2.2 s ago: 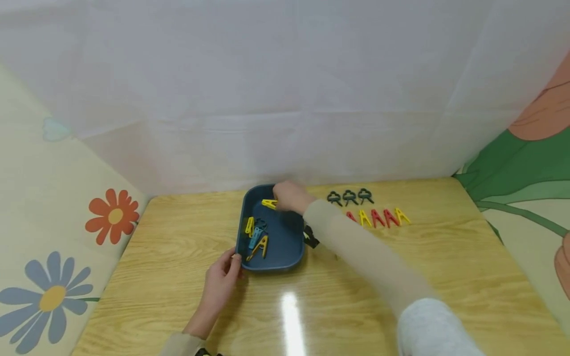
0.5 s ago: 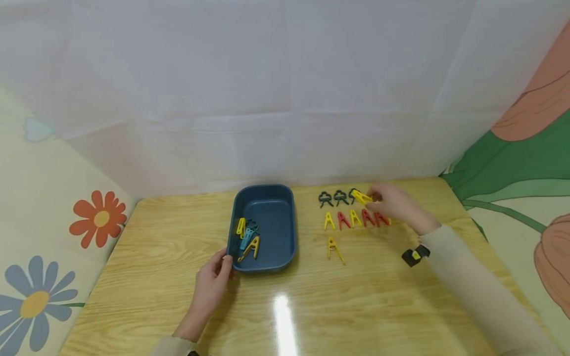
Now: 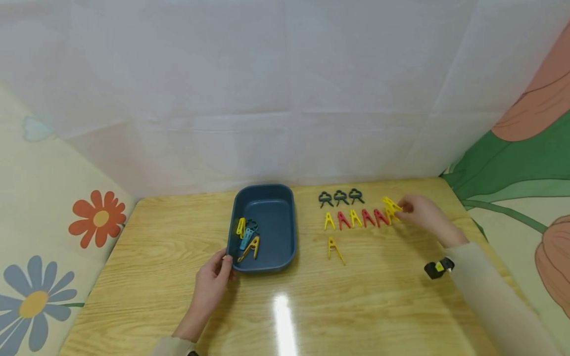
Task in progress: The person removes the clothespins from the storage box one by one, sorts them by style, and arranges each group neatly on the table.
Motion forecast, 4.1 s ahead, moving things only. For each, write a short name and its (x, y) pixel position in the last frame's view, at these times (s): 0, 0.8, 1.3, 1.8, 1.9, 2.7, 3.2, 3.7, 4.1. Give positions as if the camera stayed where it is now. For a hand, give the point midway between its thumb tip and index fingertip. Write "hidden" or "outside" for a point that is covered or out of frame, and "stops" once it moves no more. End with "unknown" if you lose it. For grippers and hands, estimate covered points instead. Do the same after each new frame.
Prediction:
small yellow clothespin: (393, 206) (402, 212) stops
right hand: (376, 209) (385, 218) (384, 216) (383, 214) (383, 215) (381, 208) (353, 200) (316, 193) (285, 192)

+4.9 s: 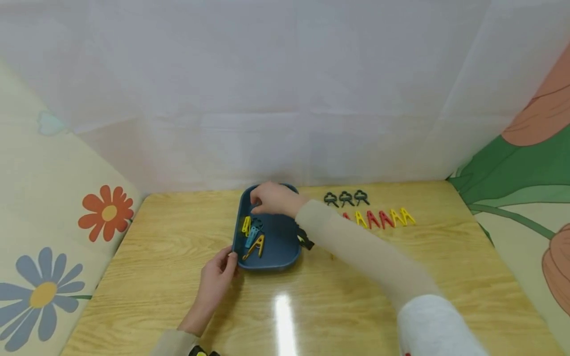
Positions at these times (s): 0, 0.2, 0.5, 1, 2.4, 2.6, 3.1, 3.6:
light blue clothespin: (252, 236) (252, 236) (252, 236) (252, 236) (255, 237) (255, 236) (253, 232) (256, 225)
right hand: (236, 209) (232, 216) (230, 225) (232, 224) (243, 230) (242, 228) (241, 226) (246, 220)

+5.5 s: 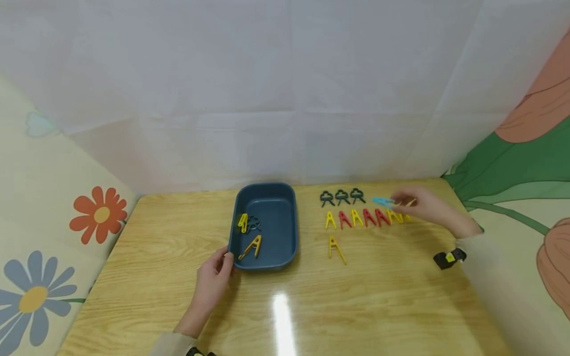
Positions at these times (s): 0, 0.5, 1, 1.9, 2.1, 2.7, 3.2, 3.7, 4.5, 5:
light blue clothespin: (384, 203) (404, 208) (411, 209) stops
right hand: (370, 205) (391, 211) (397, 212) (397, 217) (397, 218) (398, 218) (395, 215) (390, 201) (336, 191) (296, 189)

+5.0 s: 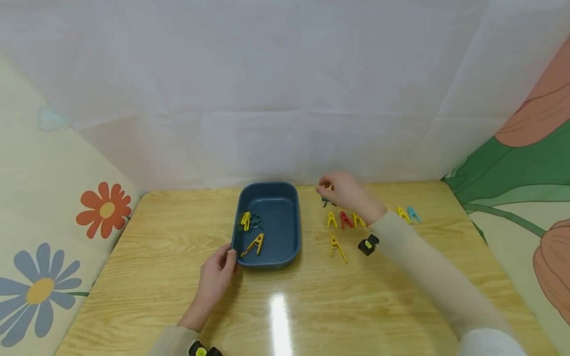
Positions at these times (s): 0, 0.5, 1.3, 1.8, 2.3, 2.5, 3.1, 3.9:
dark green clip: (256, 222) (256, 222) (256, 222) (256, 221) (256, 217) (256, 217) (257, 213) (264, 200)
right hand: (299, 189) (262, 200) (237, 215) (237, 219) (242, 217) (243, 221) (244, 217) (255, 205)

